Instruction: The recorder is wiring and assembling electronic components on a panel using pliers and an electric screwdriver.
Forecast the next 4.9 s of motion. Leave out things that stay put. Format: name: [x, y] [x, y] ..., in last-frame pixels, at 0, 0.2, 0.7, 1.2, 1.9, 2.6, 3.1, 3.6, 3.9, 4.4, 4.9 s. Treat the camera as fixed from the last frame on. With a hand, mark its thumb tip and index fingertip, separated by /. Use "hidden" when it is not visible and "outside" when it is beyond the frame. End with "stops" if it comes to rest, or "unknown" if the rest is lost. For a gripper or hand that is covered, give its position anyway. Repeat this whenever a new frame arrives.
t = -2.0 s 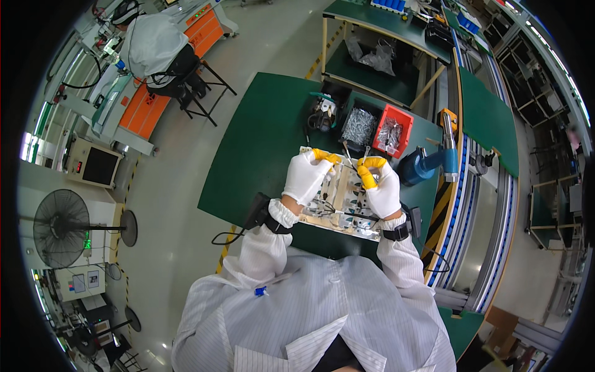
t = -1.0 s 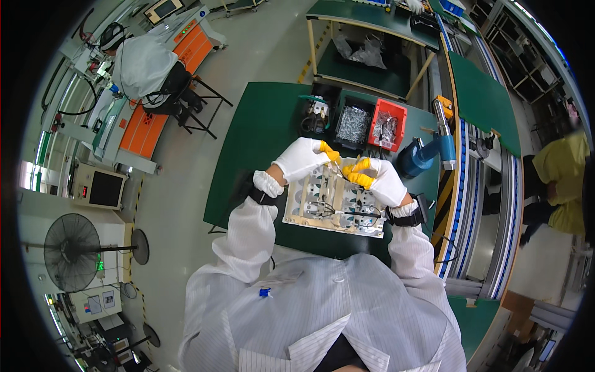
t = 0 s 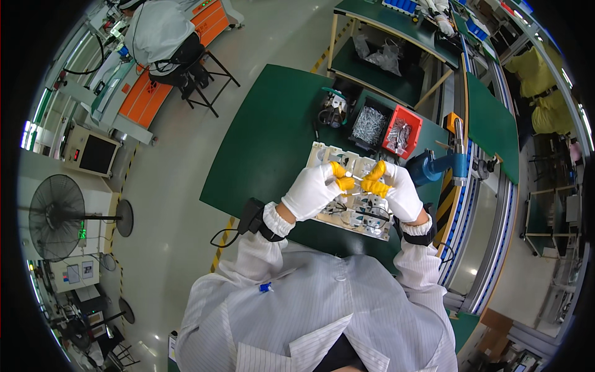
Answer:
thin black wire lead: [358, 180] [359, 179] [362, 174] [366, 168] [360, 170] [349, 172] [350, 188] [352, 183] [352, 182] [347, 180] hidden
left hand: [346, 183]/[344, 179] [345, 181]/[343, 177] [342, 171]/[346, 170] [339, 162]/[345, 162] [338, 166]/[339, 163] [332, 170]/[330, 166] [343, 212]/[329, 205] [346, 207]/[334, 197] stops
right hand: [366, 183]/[363, 174] [364, 185]/[366, 175] [358, 191]/[361, 170] [388, 169]/[381, 163] [366, 175]/[361, 169] [353, 178]/[350, 175] [351, 180]/[356, 175] [353, 184]/[357, 176] [352, 184]/[356, 175] [350, 172]/[355, 166] [344, 174]/[352, 167]

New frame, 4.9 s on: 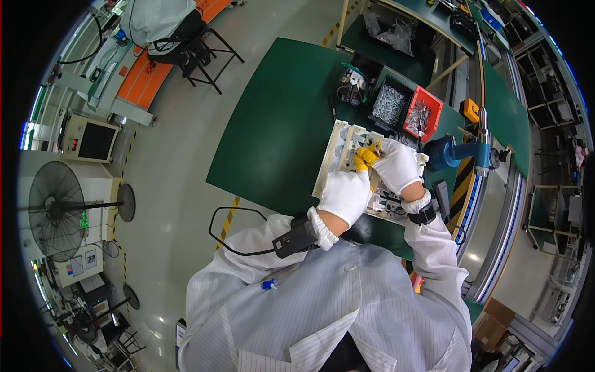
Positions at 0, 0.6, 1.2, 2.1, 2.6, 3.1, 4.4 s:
blue cordless electric screwdriver: [463, 152] [463, 152] [463, 152] [463, 152] [463, 152] [463, 152] [472, 134]
small silver screw: hidden hidden hidden [284, 108] [347, 146] [349, 148] hidden
left hand: [365, 188]/[357, 180] [362, 186]/[352, 178] [376, 105]/[376, 100] [283, 108]/[279, 103] [338, 149]/[331, 143] [339, 149]/[336, 143] [357, 169]/[353, 160]
right hand: [366, 155]/[373, 149] [362, 153]/[371, 149] [351, 154]/[352, 149] [359, 155]/[362, 148] [356, 153]/[366, 147] [357, 155]/[366, 149] [474, 112]/[467, 107]

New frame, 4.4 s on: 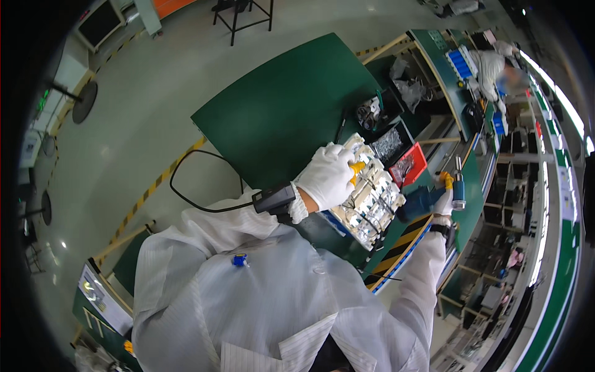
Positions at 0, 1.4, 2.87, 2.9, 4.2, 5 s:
blue cordless electric screwdriver: [435, 195] [418, 194] [428, 191] [426, 190] [420, 203] [433, 205]
thin black wire lead: hidden hidden hidden hidden [376, 199] [365, 182]
left hand: [349, 180]/[348, 171] [352, 186]/[347, 177] [348, 161]/[345, 159] [350, 162]/[347, 159] [344, 162]/[343, 153] [350, 175]/[347, 164]
right hand: [448, 180]/[444, 174] [392, 182]/[384, 183] [429, 164]/[423, 167] [429, 167]/[423, 171] [432, 193]/[432, 187] [361, 186]/[369, 176]

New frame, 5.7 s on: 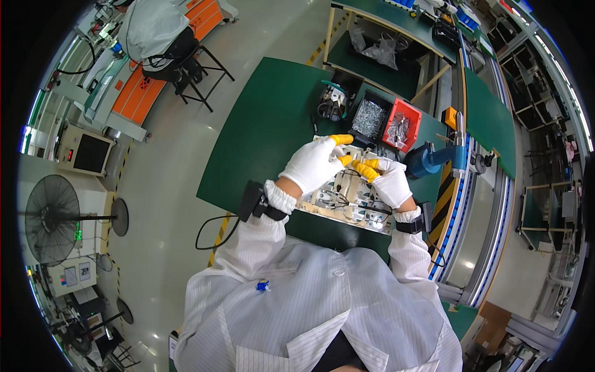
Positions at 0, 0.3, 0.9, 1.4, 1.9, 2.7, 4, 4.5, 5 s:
thin black wire lead: [353, 163] [357, 155] [349, 156] [353, 172] [365, 185] [362, 155] [357, 170] [356, 166] [354, 165]
left hand: [343, 159]/[341, 149] [348, 155]/[343, 149] [343, 147]/[337, 156] [339, 152]/[334, 154] [356, 199]/[351, 191] [349, 148]/[339, 149] [338, 170]/[338, 165] [341, 164]/[338, 159] [339, 167]/[335, 161]
right hand: [362, 169]/[358, 163] [360, 168]/[356, 160] [351, 170]/[352, 162] [366, 179]/[366, 169] [367, 178]/[371, 173] [367, 173]/[370, 167] [372, 180]/[373, 174] [372, 179]/[376, 171] [365, 168]/[371, 163]

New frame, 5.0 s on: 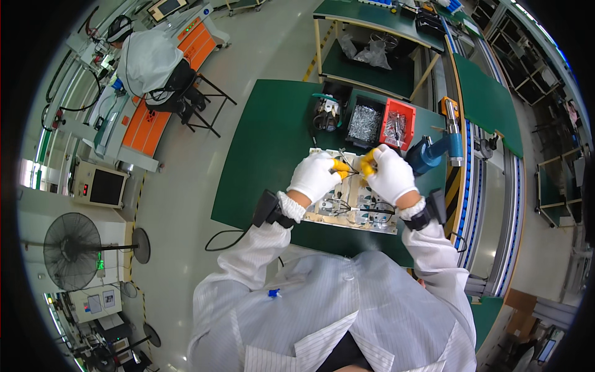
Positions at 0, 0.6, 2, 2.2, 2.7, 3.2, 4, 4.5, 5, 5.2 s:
thin black wire lead: [354, 170] [344, 159] [344, 155] [343, 156] [346, 163] [345, 157] stops
left hand: [340, 174]/[336, 169] [329, 159]/[330, 150] [333, 158]/[332, 155] [333, 156]/[333, 152] [330, 150]/[323, 140] [339, 160]/[337, 152] [338, 159]/[335, 151] [336, 160]/[335, 149] [332, 164]/[332, 156] [338, 156]/[338, 147]
right hand: [365, 171]/[370, 166] [349, 170]/[350, 164] [349, 165]/[351, 161] [350, 167]/[351, 160] [350, 163]/[356, 156] [353, 164]/[357, 156] [361, 160]/[359, 153] [361, 163]/[359, 158] [360, 163]/[356, 158] [358, 164]/[353, 159]

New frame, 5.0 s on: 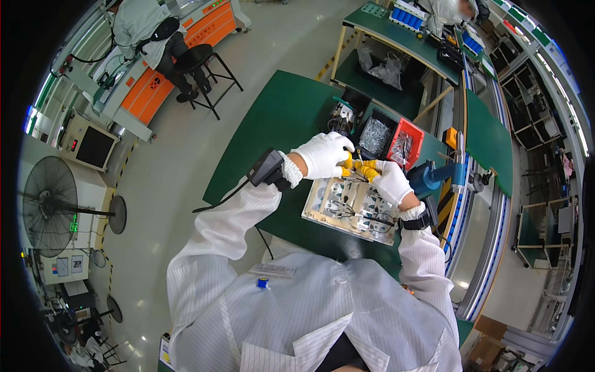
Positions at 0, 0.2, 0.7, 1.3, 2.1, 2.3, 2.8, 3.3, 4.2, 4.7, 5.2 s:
left hand: [341, 168]/[342, 160] [349, 161]/[350, 152] [350, 161]/[345, 159] [338, 163]/[337, 168] [339, 146]/[333, 142] [348, 161]/[345, 153] [347, 167]/[344, 158] [345, 164]/[344, 158] [344, 162]/[341, 156] [351, 160]/[345, 155] [377, 144]/[377, 142]
right hand: [367, 173]/[363, 167] [366, 172]/[361, 167] [365, 174]/[361, 167] [361, 170]/[361, 165] [361, 169]/[364, 164] [361, 171]/[364, 164] [360, 171]/[361, 165] [355, 176]/[362, 168] [352, 171]/[356, 168] [351, 170]/[355, 168] [356, 171]/[360, 170]

